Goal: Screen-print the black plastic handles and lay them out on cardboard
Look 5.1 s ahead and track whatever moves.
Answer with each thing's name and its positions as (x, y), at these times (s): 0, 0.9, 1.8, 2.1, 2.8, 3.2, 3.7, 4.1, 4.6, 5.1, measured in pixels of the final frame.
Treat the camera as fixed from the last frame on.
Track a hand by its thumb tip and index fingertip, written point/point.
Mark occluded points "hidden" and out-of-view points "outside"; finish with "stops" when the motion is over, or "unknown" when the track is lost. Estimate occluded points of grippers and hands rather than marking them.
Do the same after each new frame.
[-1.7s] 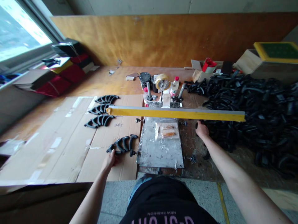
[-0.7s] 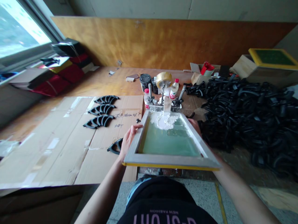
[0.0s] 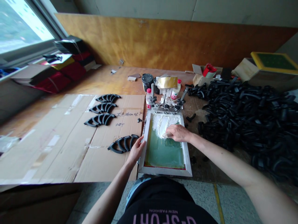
screen-printing frame with green mesh: (165, 142) hidden (170, 112) (170, 112) (170, 112) (170, 112) (170, 112) (170, 112) (176, 112) (170, 142)
small ink-covered squeegee: (166, 133) (169, 102) stops
black plastic handle: (133, 140) hidden (132, 139) (127, 140) (127, 140) (106, 133) stops
black plastic handle: (126, 142) (126, 142) (126, 142) (126, 142) (123, 141) (101, 133) stops
black plastic handle: (120, 144) (120, 144) (120, 144) (120, 144) (116, 142) (94, 133) (96, 135) stops
black plastic handle: (114, 148) (114, 148) (114, 148) (114, 148) (109, 144) (88, 136) (90, 137) stops
black plastic handle: hidden (167, 131) (123, 149) (109, 154) (104, 147) (80, 140) (84, 141) stops
black plastic handle: hidden hidden hidden hidden hidden hidden (208, 141) (195, 140) (165, 131) hidden

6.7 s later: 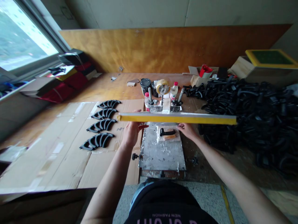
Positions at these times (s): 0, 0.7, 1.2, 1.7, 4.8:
screen-printing frame with green mesh: (172, 117) (170, 114) (170, 114) (167, 144) (168, 141)
black plastic handle: (167, 132) (121, 154) (124, 158) stops
black plastic handle: hidden (210, 138) (166, 133) hidden (117, 160)
left hand: (135, 115)/(141, 114) (125, 155)/(123, 164) (130, 114)/(137, 118) unknown
right hand: (179, 125)/(178, 123) (214, 137)/(208, 137) (167, 135)/(165, 134) (182, 118)/(182, 113) (188, 124)/(185, 121)

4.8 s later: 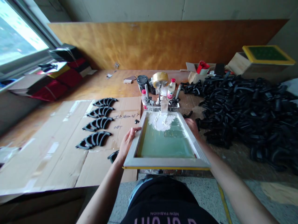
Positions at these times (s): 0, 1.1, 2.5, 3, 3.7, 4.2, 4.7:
screen-printing frame with green mesh: (165, 138) (163, 141) (167, 111) (167, 111) (163, 141) stops
small ink-covered squeegee: (164, 106) (160, 122) (164, 100) (164, 100) (164, 112) (161, 128) (163, 111)
black plastic handle: hidden hidden (197, 126) (163, 129) hidden hidden hidden
left hand: (134, 130)/(140, 129) (143, 141)/(140, 136) (112, 165)/(112, 176) (124, 119)/(129, 122) (143, 142)/(141, 137) (142, 142)/(142, 139) (138, 138)/(139, 134)
right hand: (185, 121)/(182, 118) (161, 126)/(158, 123) (194, 127)/(196, 127) (168, 131)/(164, 129) (167, 116)/(165, 109) (164, 131)/(163, 133) (165, 113)/(162, 105)

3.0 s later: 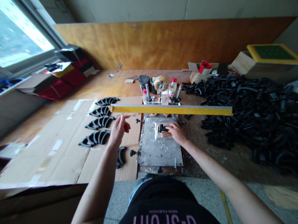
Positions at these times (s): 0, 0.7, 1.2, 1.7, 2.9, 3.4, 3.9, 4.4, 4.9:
screen-printing frame with green mesh: (169, 110) (163, 140) (163, 140) (163, 140) (166, 110) (166, 110) (165, 139) (162, 140) (163, 140)
small ink-covered squeegee: (165, 100) (165, 112) (162, 128) (163, 110) (166, 101) (166, 101) (166, 101) (160, 122) (160, 131)
black plastic handle: (163, 129) hidden hidden hidden hidden hidden (103, 164) stops
black plastic handle: hidden hidden hidden hidden (206, 128) (168, 129) hidden hidden hidden
left hand: (124, 118)/(129, 121) (143, 142)/(142, 137) (142, 141)/(142, 138) (138, 137)/(140, 133) unknown
right hand: (169, 131)/(165, 129) (168, 115)/(166, 109) (165, 131)/(163, 132) (165, 113)/(163, 104) (206, 131)/(208, 134) (173, 132)/(170, 129) (185, 120)/(183, 120) (165, 125)/(163, 125) (164, 132)/(162, 132)

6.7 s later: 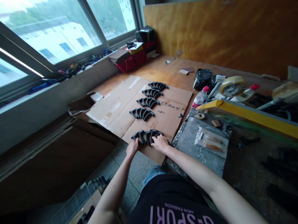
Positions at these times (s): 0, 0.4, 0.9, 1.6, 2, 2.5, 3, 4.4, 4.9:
screen-printing frame with green mesh: (254, 117) (254, 117) (254, 117) (254, 117) (254, 117) (254, 117) (254, 117) (250, 129) (206, 152)
small ink-covered squeegee: hidden hidden hidden hidden (232, 111) (232, 111) (232, 111) (232, 111) (229, 121)
black plastic handle: (159, 135) (158, 134) (158, 136) (154, 135) (140, 130) hidden hidden (148, 132) (148, 132)
black plastic handle: (153, 136) (152, 133) (152, 135) (149, 132) (136, 127) hidden hidden (143, 130) (143, 130)
black plastic handle: (147, 137) (147, 134) (147, 135) (145, 131) (132, 125) hidden hidden (140, 128) (140, 128)
black plastic handle: (142, 137) (141, 134) (141, 135) (140, 131) (127, 125) hidden hidden (135, 128) (135, 128)
black plastic handle: (136, 138) (135, 136) (134, 137) (135, 131) (123, 125) hidden hidden (131, 128) (131, 128)
black plastic handle: hidden hidden hidden hidden hidden hidden (273, 174) (211, 139) hidden
left hand: (139, 138)/(139, 145) (145, 139)/(144, 137) (145, 140)/(144, 140) (151, 141)/(147, 136) (137, 134)/(132, 128) (162, 136)/(158, 127) (169, 142)/(166, 135) (203, 102)/(206, 108) (187, 138)/(184, 131)
right hand: (152, 145)/(155, 140) (149, 144)/(149, 140) (148, 144)/(151, 141) (161, 141)/(158, 139) (207, 148)/(204, 145) unknown

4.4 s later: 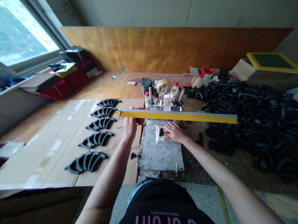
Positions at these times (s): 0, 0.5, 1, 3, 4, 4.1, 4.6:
screen-printing frame with green mesh: (173, 115) (164, 145) (164, 144) (181, 112) (168, 143) (165, 144) (164, 144)
small ink-covered squeegee: (167, 105) (167, 114) (165, 134) (163, 109) (163, 109) (163, 109) (159, 133)
black plastic handle: (163, 133) hidden hidden (126, 149) stops
left hand: (132, 109)/(142, 112) (145, 142)/(143, 136) (145, 143)/(143, 137) (128, 127)/(130, 133) (138, 132)/(143, 132) (143, 141)/(142, 135) (144, 143)/(144, 138)
right hand: (165, 134)/(164, 127) (172, 117)/(171, 109) (167, 135)/(166, 137) (177, 136)/(175, 133) (186, 120)/(185, 116) (178, 117)/(180, 108) (169, 136)/(166, 137)

